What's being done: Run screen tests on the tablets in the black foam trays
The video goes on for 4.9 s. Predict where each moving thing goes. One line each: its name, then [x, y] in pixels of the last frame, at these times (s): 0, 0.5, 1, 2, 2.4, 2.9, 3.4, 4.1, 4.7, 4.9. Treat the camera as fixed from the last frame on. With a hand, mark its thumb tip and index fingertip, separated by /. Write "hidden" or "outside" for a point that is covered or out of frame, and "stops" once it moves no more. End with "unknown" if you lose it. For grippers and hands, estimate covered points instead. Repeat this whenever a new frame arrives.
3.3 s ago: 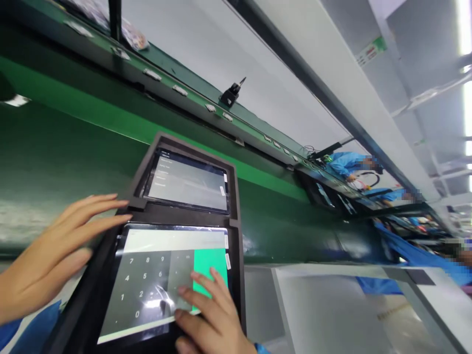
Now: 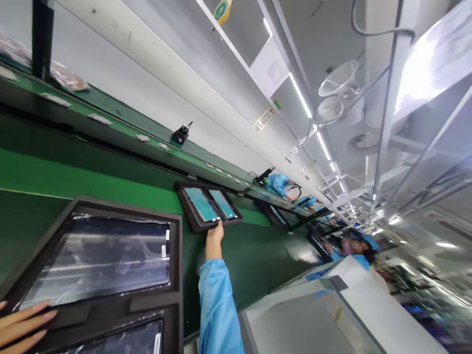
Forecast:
black foam tray with two tablets: hidden hidden hidden [85, 328] [82, 316] [78, 325] [75, 325] [82, 325] [76, 321] [94, 307]

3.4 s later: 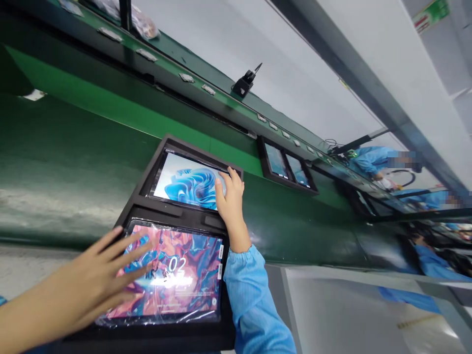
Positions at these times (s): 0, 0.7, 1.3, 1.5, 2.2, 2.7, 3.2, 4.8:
left hand: [128, 292]/[155, 273] [106, 289]/[100, 240] [101, 297]/[100, 243] [91, 266]/[92, 227] [172, 173]/[173, 156] [167, 174]/[170, 160] [167, 174]/[175, 165] [171, 175]/[174, 158]
right hand: [217, 180]/[217, 173] [170, 202]/[164, 192] [217, 191]/[219, 177] [230, 194]/[243, 183] [229, 195]/[244, 179] [227, 196]/[245, 180] [227, 197]/[244, 179] [213, 207]/[205, 197]

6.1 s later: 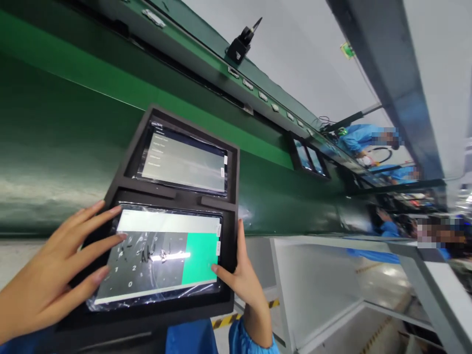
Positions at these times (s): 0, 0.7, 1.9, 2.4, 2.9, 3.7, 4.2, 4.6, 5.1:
black foam tray with two tablets: [173, 204] [171, 204] [170, 203] [174, 202] [174, 202] [174, 202] [173, 200] [179, 203] [259, 205]
left hand: [103, 263]/[126, 236] [83, 278]/[107, 233] [107, 236]/[133, 207] [147, 155]/[156, 146] [156, 140]/[161, 127] [154, 140]/[160, 130] [127, 144]/[130, 125] [92, 244]/[108, 214] [156, 195]/[163, 168]
right hand: [215, 260]/[240, 221] [215, 254]/[239, 219] [184, 299]/[167, 284] [150, 298]/[138, 287] [148, 296]/[140, 286] [152, 269]/[161, 233] [217, 240]/[233, 215] [237, 230]/[232, 222] [301, 238]/[295, 232]

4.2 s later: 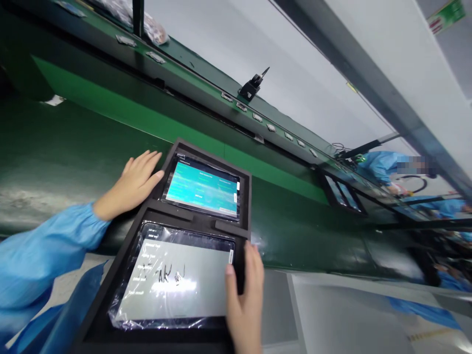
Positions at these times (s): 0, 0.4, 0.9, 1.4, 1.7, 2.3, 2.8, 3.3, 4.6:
black foam tray with two tablets: [190, 224] [194, 228] [271, 234] [274, 184] [276, 154] [286, 181] stops
black foam tray with two tablets: hidden hidden [185, 228] [194, 220] [190, 225] [187, 231] stops
left hand: [157, 174]/[160, 157] [117, 261]/[134, 234] [173, 218]/[183, 194] [188, 181]/[194, 160] [193, 177]/[192, 172] [193, 167]/[188, 161] [193, 168]/[187, 163] [192, 164]/[189, 160] [178, 299]/[186, 278]
right hand: [228, 268]/[244, 244] [248, 260]/[242, 251] [318, 276]/[311, 269] unknown

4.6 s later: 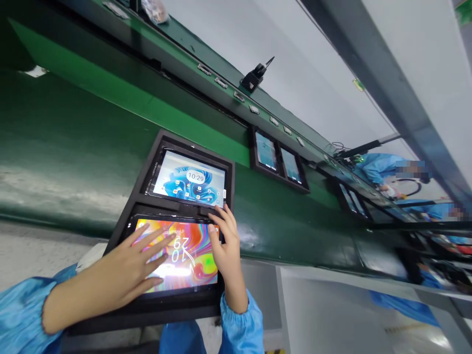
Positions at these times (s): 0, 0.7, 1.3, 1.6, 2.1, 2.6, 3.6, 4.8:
black foam tray with two tablets: [177, 214] [175, 215] [176, 214] [176, 217] [177, 218] [174, 218] [174, 228] [176, 217]
left hand: [161, 281]/[171, 261] [130, 260]/[155, 243] [111, 257]/[134, 236] [138, 226]/[151, 212] [142, 221]/[155, 213] [143, 225]/[154, 216] [153, 191]/[168, 187] [130, 202]/[147, 191]
right hand: [210, 225]/[205, 216] [182, 294]/[179, 279] [185, 338]/[182, 313] [202, 246]/[198, 229] [188, 213]/[185, 223] [210, 231]/[207, 209] [193, 246]/[193, 243] [198, 222]/[191, 212]

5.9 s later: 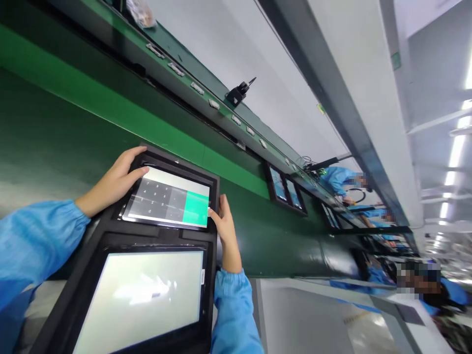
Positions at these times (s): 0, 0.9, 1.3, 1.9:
left hand: [143, 166]/[141, 148] [151, 186]/[161, 185] [143, 177]/[152, 180] [137, 164]/[149, 161]

